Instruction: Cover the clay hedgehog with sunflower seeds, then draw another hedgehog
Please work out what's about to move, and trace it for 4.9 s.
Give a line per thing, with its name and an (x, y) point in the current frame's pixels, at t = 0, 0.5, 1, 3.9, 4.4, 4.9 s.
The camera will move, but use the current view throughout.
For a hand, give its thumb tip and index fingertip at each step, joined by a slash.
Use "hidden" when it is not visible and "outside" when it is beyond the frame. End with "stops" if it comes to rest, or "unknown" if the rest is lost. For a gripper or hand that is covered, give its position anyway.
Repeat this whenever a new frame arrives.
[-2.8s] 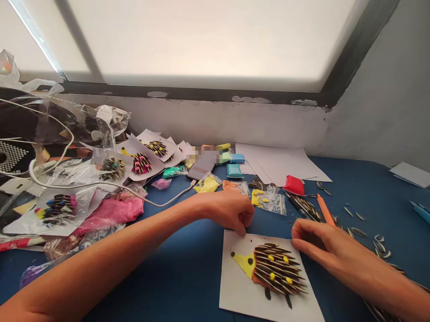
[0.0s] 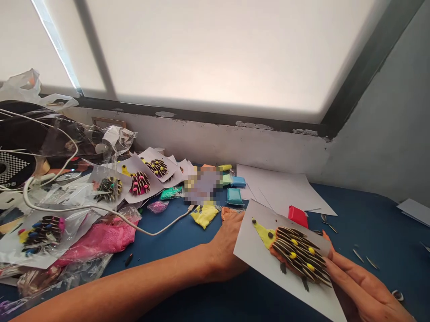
paper card with yellow-faced clay hedgehog: (289, 257) (285, 254) (289, 241) (151, 158) stops
left hand: (263, 255)/(268, 243) (289, 289)/(310, 273) (292, 308)/(279, 276) unknown
right hand: (320, 258)/(302, 247) (317, 253)/(303, 238) (312, 249)/(305, 236) (160, 153)/(165, 153) (194, 179)/(199, 172) (216, 204)/(219, 197)

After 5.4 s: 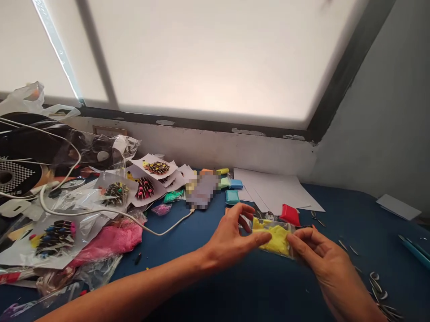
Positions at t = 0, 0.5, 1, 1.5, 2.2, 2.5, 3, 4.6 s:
full bag of yellow clay: (272, 239) (268, 247) (256, 244) (248, 257) (239, 257) (229, 248) (216, 234) (216, 228)
clear bag with yellow clay scraps: (275, 244) (275, 244) (275, 244) (275, 244) (275, 244) (268, 236) (269, 234) (263, 236)
left hand: (270, 235)/(256, 227) (281, 246)/(265, 246) (266, 229)/(249, 235) (246, 219)/(252, 219) (253, 236)/(258, 227) (249, 246)/(257, 238) (262, 259)/(262, 245) (268, 296)/(261, 284)
right hand: (286, 233)/(289, 245) (278, 240)/(280, 258) (264, 250)/(269, 272) (259, 260)/(269, 289) (294, 249)/(292, 253) (307, 248)/(308, 257) (261, 207)/(263, 197) (302, 286)/(304, 298)

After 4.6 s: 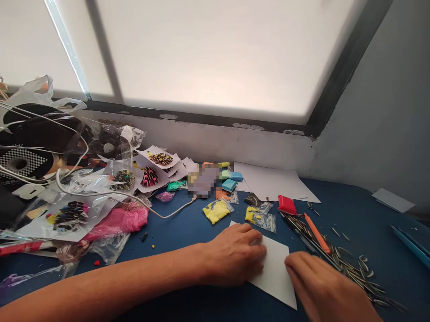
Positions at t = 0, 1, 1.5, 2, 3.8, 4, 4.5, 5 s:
small blank white paper sheet: (267, 264) (267, 288) (260, 281) stops
black and clear pen: (301, 237) (311, 226) (316, 236) (280, 255) (283, 254) (288, 251) (276, 246) (275, 246)
left hand: (263, 269)/(257, 261) (272, 264)/(267, 230) (260, 273)/(264, 231) (252, 255)/(261, 238) (245, 234)/(250, 236) (245, 238)/(244, 237) (246, 238)/(242, 239) (243, 235)/(241, 237)
right hand: (295, 261)/(295, 272) (312, 228)/(301, 221) (306, 226)/(294, 236) (257, 259)/(269, 272) (264, 250)/(269, 276) (264, 246)/(260, 257) (250, 243)/(259, 266) (250, 241)/(254, 264)

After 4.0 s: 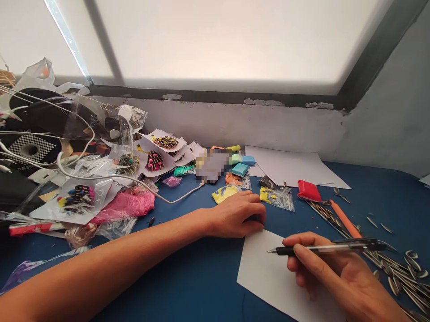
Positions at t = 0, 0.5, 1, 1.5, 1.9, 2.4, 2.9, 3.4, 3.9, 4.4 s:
black and clear pen: (326, 248) (306, 241) (306, 240) (309, 243) (307, 241) (308, 242) (306, 242) (307, 244) (308, 243) (314, 243)
left hand: (262, 227)/(260, 227) (263, 228)/(258, 228) (259, 224)/(257, 227) (256, 223)/(258, 228) (254, 233)/(263, 228) (246, 279)/(277, 226) (251, 254)/(273, 223) (258, 234)/(255, 230) (253, 247)/(272, 228) (252, 281)/(279, 228)
right hand: (289, 240)/(282, 251) (270, 234)/(280, 260) (271, 232)/(274, 257) (274, 233)/(268, 249) (274, 232)/(278, 256) (274, 234)/(282, 262) (274, 235)/(281, 260) (273, 242)/(279, 260) (274, 238)/(274, 252) (282, 238)/(277, 244)

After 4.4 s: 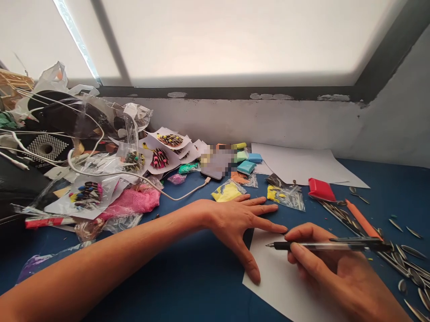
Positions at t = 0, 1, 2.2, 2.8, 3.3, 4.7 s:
small blank white paper sheet: (285, 276) (285, 276) (285, 276) (285, 276) (285, 276) (329, 299)
black and clear pen: (329, 246) hidden (322, 242) (370, 235) (412, 257) hidden
left hand: (259, 283)/(288, 228) (256, 281)/(290, 236) (263, 231)/(263, 229) (262, 231)/(264, 230) (267, 223)/(266, 227) (309, 321)/(311, 260)

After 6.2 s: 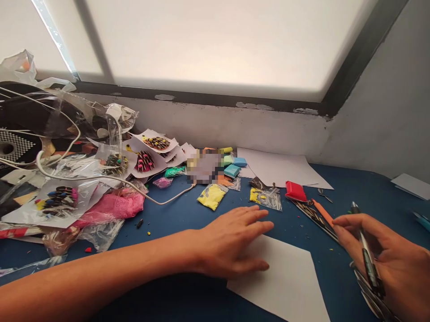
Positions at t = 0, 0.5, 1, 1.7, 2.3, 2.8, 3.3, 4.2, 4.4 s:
black and clear pen: (365, 249) (355, 236) (299, 242) (322, 243) (332, 256) (336, 246) (339, 237) (310, 245) (308, 251)
left hand: (269, 275)/(275, 230) (241, 232)/(243, 231) (235, 259)/(245, 236) (271, 239)/(257, 244) (261, 251)/(276, 265) (316, 299)/(303, 320) (272, 210)/(261, 222) (243, 262)/(251, 236) (241, 269)/(252, 236)
right hand: (330, 227)/(333, 232) (321, 229)/(308, 225) (261, 234)/(260, 250) (287, 231)/(275, 233) (285, 236)/(270, 235) unknown

